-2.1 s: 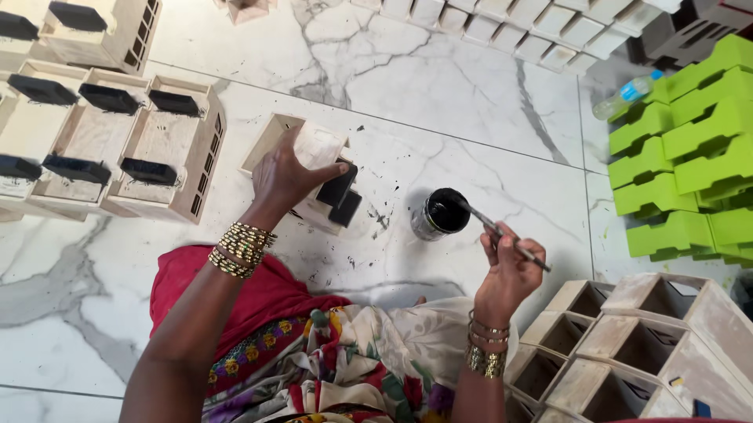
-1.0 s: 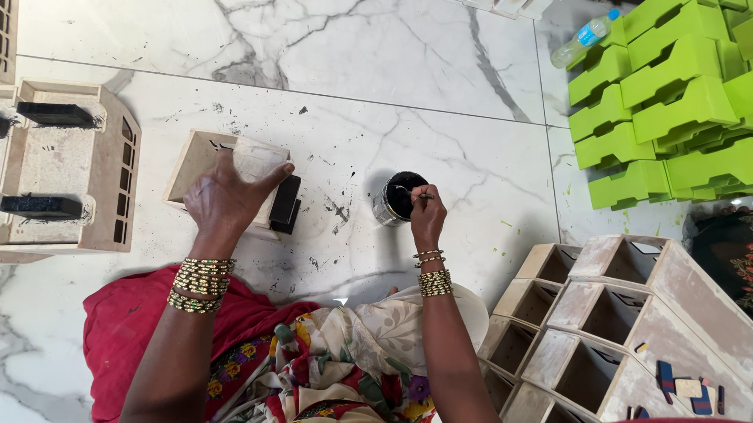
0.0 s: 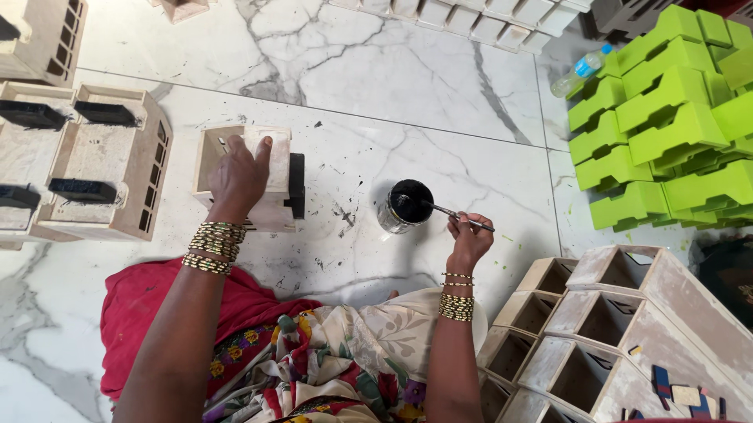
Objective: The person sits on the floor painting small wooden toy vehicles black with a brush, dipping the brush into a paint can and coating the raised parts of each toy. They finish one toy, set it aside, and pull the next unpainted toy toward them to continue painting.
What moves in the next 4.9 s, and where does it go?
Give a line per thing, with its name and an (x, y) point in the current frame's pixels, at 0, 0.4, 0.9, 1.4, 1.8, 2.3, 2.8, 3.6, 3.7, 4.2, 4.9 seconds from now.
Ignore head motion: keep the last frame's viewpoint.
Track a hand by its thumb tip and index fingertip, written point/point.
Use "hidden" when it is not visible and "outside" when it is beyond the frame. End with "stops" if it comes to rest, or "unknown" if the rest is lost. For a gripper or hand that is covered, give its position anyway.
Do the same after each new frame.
thin paintbrush: (456, 216) (447, 208) (335, 170) (336, 174) (339, 186) (324, 203) (339, 190) (330, 200) (334, 196) (334, 196) (331, 176)
left hand: (268, 141)/(242, 152) (253, 132)/(239, 140) (251, 137)/(239, 148) (250, 140)/(236, 150) (250, 144)/(236, 154) stops
right hand: (463, 217)/(470, 217) (460, 213)/(467, 212) (340, 173)/(346, 172) (341, 177)/(347, 178) (346, 193)/(353, 194) (330, 204)/(332, 210) (344, 193)/(346, 198) (333, 198)/(331, 205) (339, 196)/(339, 201) (339, 196)/(337, 206) (336, 181)/(337, 184)

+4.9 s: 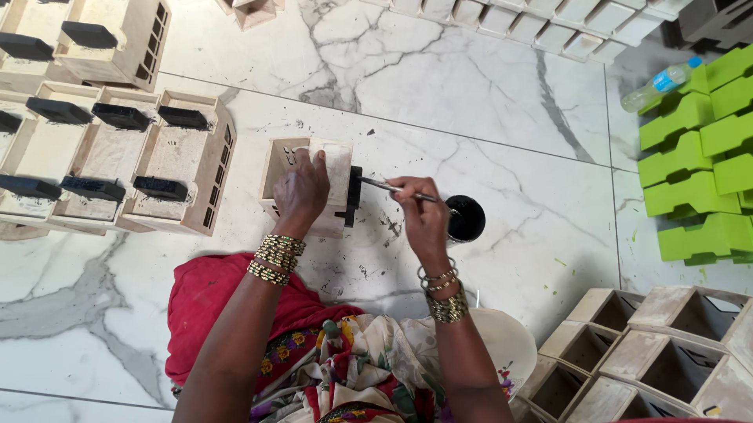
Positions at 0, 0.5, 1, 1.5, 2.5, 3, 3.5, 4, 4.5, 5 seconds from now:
wooden toy bus with black wheels: (311, 187) (309, 187) (310, 186) (311, 187) (310, 187) (310, 187) (311, 187) (311, 187) (312, 202) (305, 207)
thin paintbrush: (395, 188) (388, 178) (389, 173) (398, 179) (398, 214) (409, 203) (393, 189) (431, 209) (449, 244) (379, 238)
left hand: (321, 154)/(308, 163) (321, 155)/(309, 164) (321, 155)/(308, 163) (323, 153)/(309, 161) (322, 153)/(309, 161) (321, 153)/(309, 160) (321, 152)/(310, 161) (323, 148)/(311, 157) (301, 156)/(299, 158) (309, 170)/(293, 167)
right hand: (400, 193)/(402, 197) (390, 179)/(387, 184) (388, 174)/(389, 178) (404, 181)/(407, 185) (407, 218)/(406, 224) (416, 206)/(419, 210) (395, 192)/(396, 196) (439, 213)/(447, 212) (468, 252)/(477, 249) (387, 244)/(397, 244)

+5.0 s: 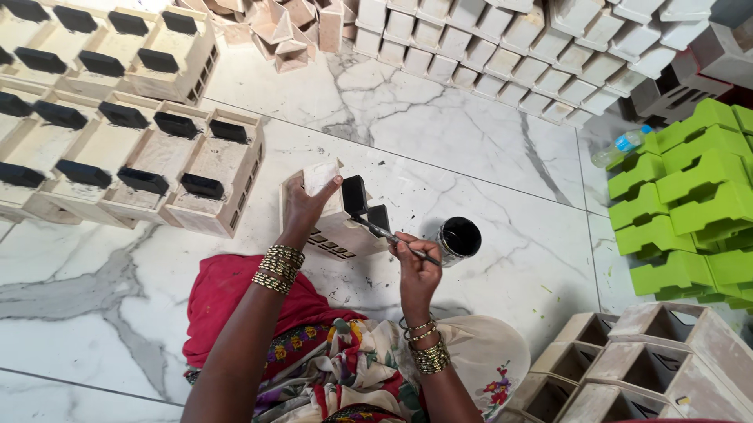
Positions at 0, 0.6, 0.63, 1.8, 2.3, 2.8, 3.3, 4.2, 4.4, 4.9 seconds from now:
wooden toy bus with black wheels: (332, 211) (325, 209) (325, 208) (331, 203) (333, 202) (334, 201) (334, 203) (344, 214) (348, 222) (354, 232)
thin paintbrush: (395, 240) (386, 229) (388, 227) (388, 219) (386, 219) (389, 217) (393, 218) (430, 212) (418, 214) (363, 222)
left hand: (341, 178)/(323, 178) (336, 175)/(312, 170) (334, 174)/(311, 170) (346, 161)/(315, 162) (345, 162)/(318, 162) (348, 162)/(322, 160) (348, 163)/(311, 159) (320, 193)/(310, 182) (302, 207)/(305, 200) (307, 215)/(312, 218)
right hand: (402, 245)/(411, 246) (388, 231)/(397, 231) (392, 231)/(402, 231) (395, 223)/(405, 223) (393, 223)/(403, 224) (396, 221)/(406, 223) (401, 222)/(409, 223) (441, 218)/(453, 218) (428, 219)/(440, 219) (363, 226)/(364, 223)

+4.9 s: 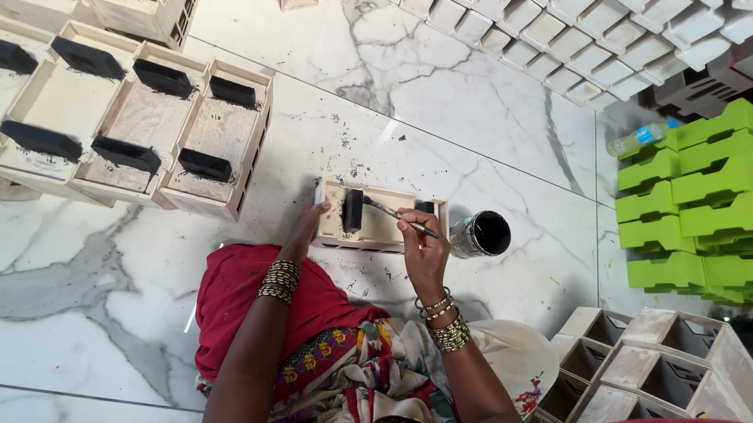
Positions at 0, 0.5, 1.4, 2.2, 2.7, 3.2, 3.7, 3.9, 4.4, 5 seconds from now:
wooden toy bus with black wheels: (379, 219) (390, 222) (390, 225) (393, 244) (383, 228) (386, 242) (395, 236) stops
thin paintbrush: (402, 219) (392, 257) (387, 256) (391, 268) (387, 300) (439, 289) (436, 289) (424, 270) (431, 278) (434, 272)
left hand: (329, 199)/(329, 197) (329, 199)/(339, 196) (319, 197)/(337, 192) (341, 222)/(341, 215) (336, 216)/(331, 208) (349, 243)/(336, 203) (356, 246)/(340, 205) (358, 249)/(344, 207) (359, 248)/(344, 206) (356, 243)/(341, 203)
right hand: (402, 222)/(404, 219) (393, 262)/(392, 259) (386, 260)/(387, 256) (395, 287)/(386, 280) (400, 329)/(390, 325) (447, 299)/(459, 296) (438, 293)/(445, 291) (425, 277)/(433, 275) (431, 279)/(438, 278) (434, 278)/(442, 277)

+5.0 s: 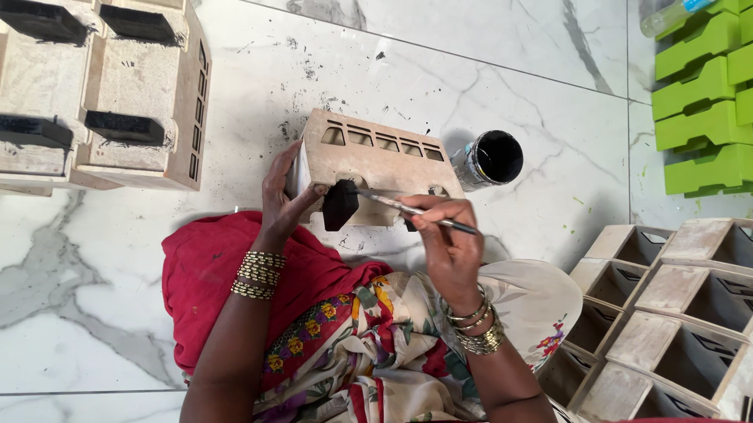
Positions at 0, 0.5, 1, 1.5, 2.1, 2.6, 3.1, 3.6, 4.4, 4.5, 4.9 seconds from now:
wooden toy bus with black wheels: (376, 169) (372, 169) (360, 163) (346, 148) (346, 148) (349, 149) (349, 158) (346, 152) (348, 138) (348, 137) (398, 114)
thin paintbrush: (416, 211) (413, 219) (432, 206) (475, 153) (462, 181) (517, 198) (566, 221) (442, 112) (459, 89) (464, 101) (495, 134)
left hand: (325, 188)/(302, 142) (319, 184)/(297, 141) (283, 150)/(288, 142) (273, 138)/(283, 143) (272, 142)/(283, 142) (289, 160)/(269, 137) (309, 193)/(310, 158) (304, 169)/(292, 155) (271, 152)/(280, 137) (266, 150)/(283, 141) (314, 113)/(319, 94)
right hand: (418, 218)/(426, 216) (416, 223)/(422, 221) (443, 215)/(453, 213) (479, 156)/(489, 157) (466, 186)/(473, 186) (528, 207)/(540, 206) (579, 229)/(600, 228) (447, 102)/(453, 103) (465, 82)/(473, 79) (477, 92)/(485, 89) (505, 136)/(511, 134)

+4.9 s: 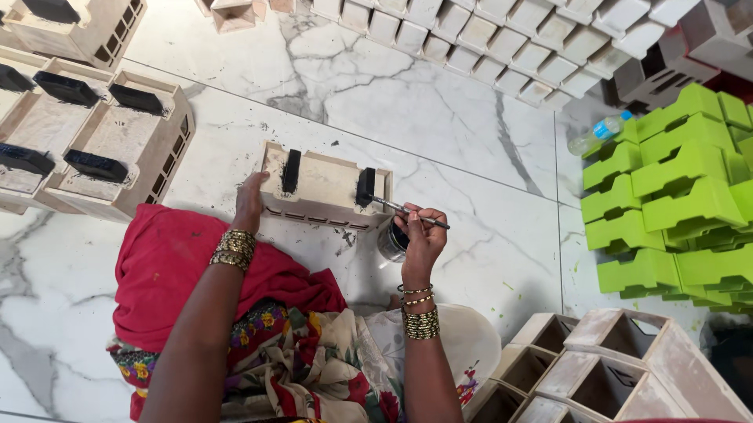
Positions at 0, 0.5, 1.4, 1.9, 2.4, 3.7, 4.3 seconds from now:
wooden toy bus with black wheels: (326, 187) (317, 195) (310, 195) (306, 195) (306, 195) (313, 203) (317, 202)
thin paintbrush: (407, 211) (397, 189) (382, 214) (390, 224) (392, 218) (338, 206) (346, 217)
left hand: (259, 180)/(271, 167) (262, 182)/(264, 184) (230, 171)/(238, 177) (318, 291)/(298, 279) (286, 283)/(266, 280) (257, 184)/(266, 196) (264, 184)/(272, 200)
right hand: (415, 214)/(421, 213) (401, 191)/(405, 191) (382, 215)/(386, 215) (393, 225)/(398, 225) (396, 220)/(403, 219) (344, 212)/(347, 212) (351, 222)/(352, 224)

